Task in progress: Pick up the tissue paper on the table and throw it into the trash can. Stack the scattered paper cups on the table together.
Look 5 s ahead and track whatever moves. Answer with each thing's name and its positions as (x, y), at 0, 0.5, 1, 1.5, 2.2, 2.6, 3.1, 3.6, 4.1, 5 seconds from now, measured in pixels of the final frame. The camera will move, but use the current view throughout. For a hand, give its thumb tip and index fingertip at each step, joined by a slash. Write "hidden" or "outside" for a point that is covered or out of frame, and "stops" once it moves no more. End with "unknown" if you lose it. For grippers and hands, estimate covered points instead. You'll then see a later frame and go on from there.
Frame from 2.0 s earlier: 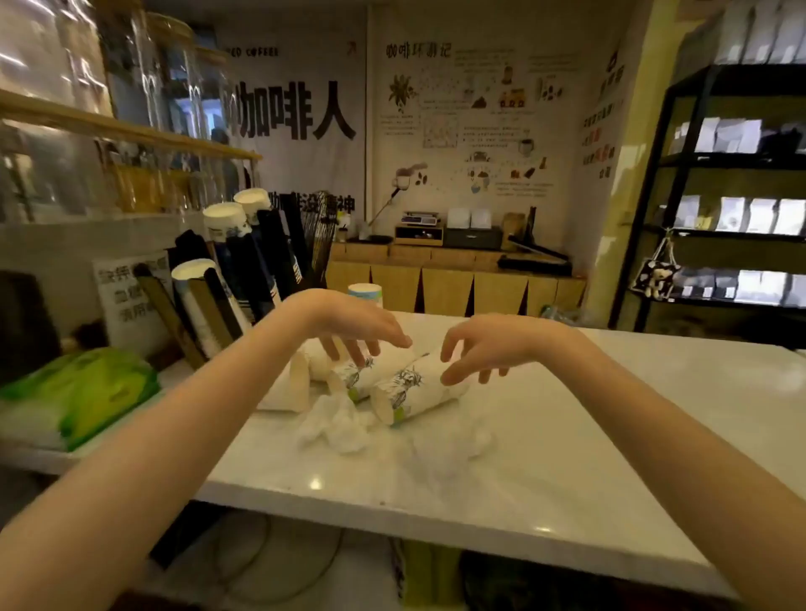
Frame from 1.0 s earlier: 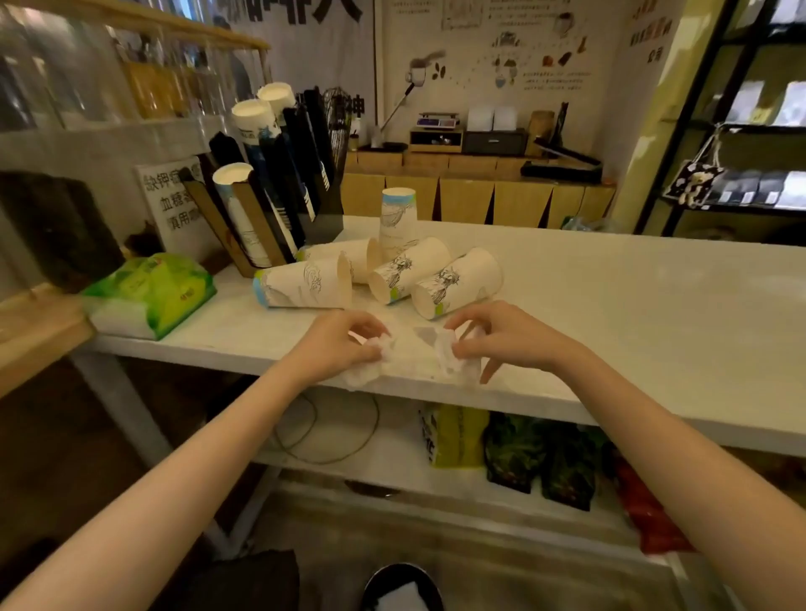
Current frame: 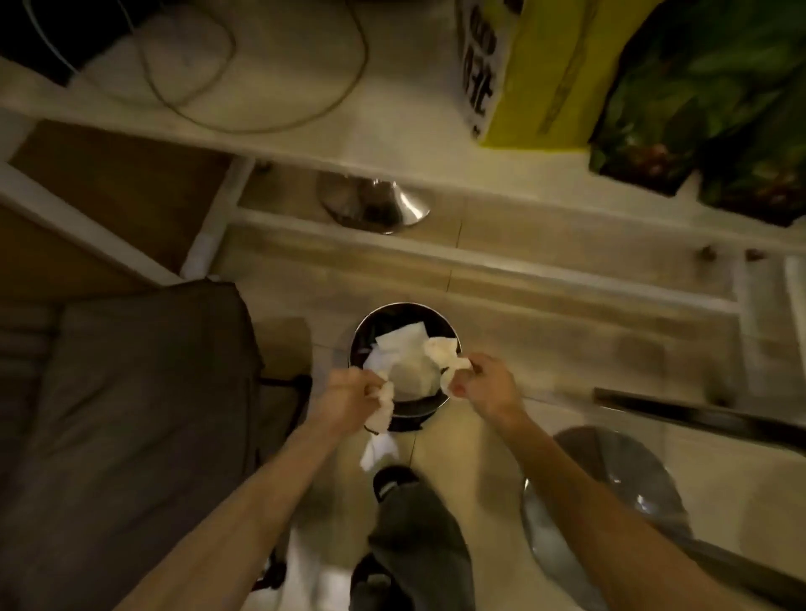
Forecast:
crumpled white tissue: (380, 407) (393, 374) (387, 388) hidden hidden hidden hidden hidden hidden hidden
crumpled white tissue: (446, 360) (419, 373) (425, 381) hidden hidden hidden hidden hidden hidden hidden
left hand: (382, 390)/(383, 388) (393, 379)/(382, 352) (420, 373)/(393, 315) unknown
right hand: (455, 381)/(451, 364) (412, 384)/(428, 356) (431, 347)/(442, 302) unknown

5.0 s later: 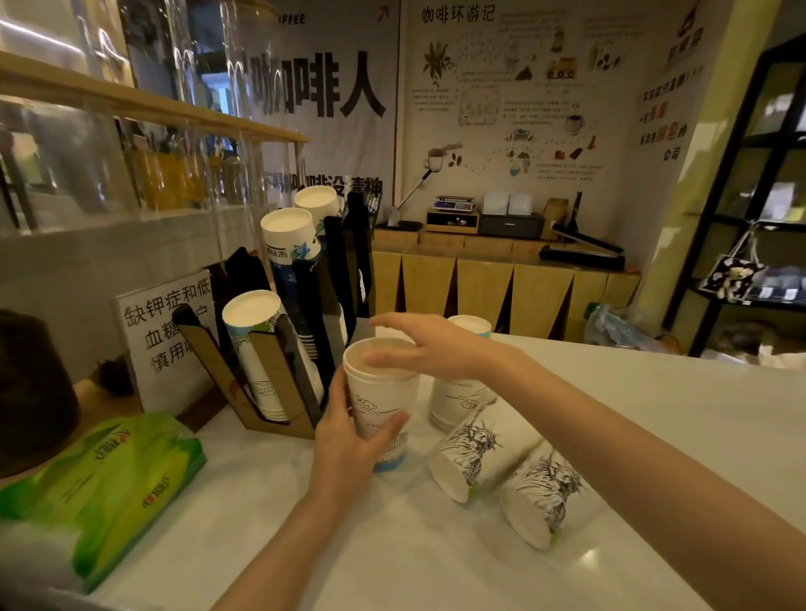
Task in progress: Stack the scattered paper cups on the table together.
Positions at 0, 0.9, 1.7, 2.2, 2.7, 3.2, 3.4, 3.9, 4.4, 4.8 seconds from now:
white paper cup with blue base: (382, 409) (393, 415) (393, 415) (393, 415) (385, 420) (383, 415) (383, 414) (385, 407) (416, 314) (480, 247)
paper cup with green patch and statue drawing: (481, 451) (507, 439) (451, 284) (380, 330) (380, 365) hidden hidden hidden hidden hidden
paper cup with green patch and statue drawing: (550, 493) (562, 484) (546, 436) (494, 337) (417, 288) (368, 317) (378, 337) (383, 345) hidden hidden
left hand: (407, 414)/(349, 356) (530, 444)/(493, 386) (463, 289)/(384, 194) (399, 351)/(337, 273) (413, 405)/(359, 336) (415, 428)/(360, 365) (415, 429)/(363, 368) (415, 444)/(358, 371) (401, 347)/(360, 279) (485, 226)/(471, 166)
right hand: (362, 354)/(363, 318) (573, 426)/(592, 444) (554, 399)/(556, 393) (491, 288)/(507, 249) (408, 263)/(443, 216) (353, 323)/(367, 265) (371, 341)/(383, 295) (368, 385)/(384, 322) (461, 307)/(470, 278) (461, 323)/(483, 277)

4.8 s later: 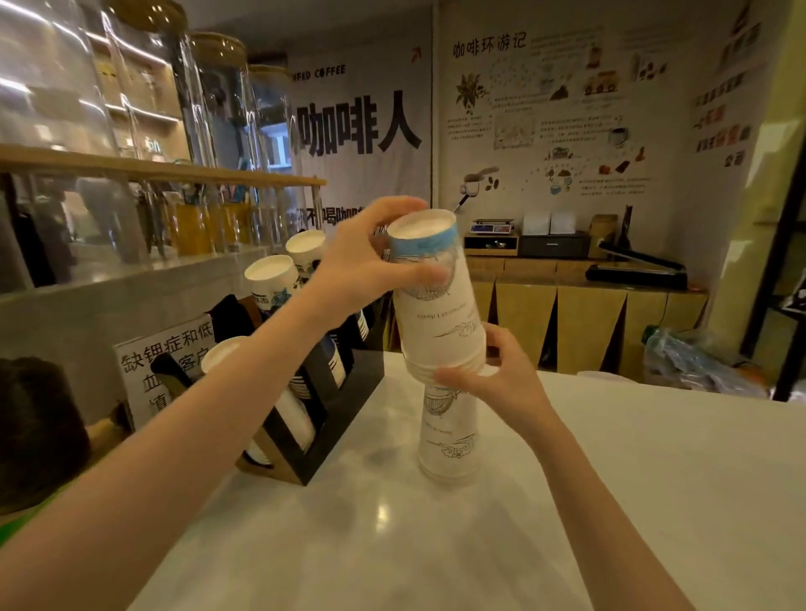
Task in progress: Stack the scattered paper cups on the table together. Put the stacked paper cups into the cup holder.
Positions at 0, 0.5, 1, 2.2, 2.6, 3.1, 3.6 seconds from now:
white paper cup with blue base: (436, 292) (455, 335) (443, 394) (341, 237) (220, 243) (165, 323) (202, 351)
short stack of blue-based paper cups: (450, 431) (450, 431) (447, 464) (249, 291) (172, 333) hidden hidden
left hand: (440, 271)/(427, 209) (467, 320)/(454, 276) (457, 381)/(423, 326) (317, 313)/(278, 232) (244, 341)/(193, 256) (224, 347)/(194, 313) (240, 332)/(212, 290)
right hand: (433, 369)/(465, 317) (445, 397)/(469, 356) (433, 443)/(451, 404) (316, 279)/(323, 263) (221, 279)/(249, 260) (242, 316)/(245, 317) (289, 350)/(287, 375)

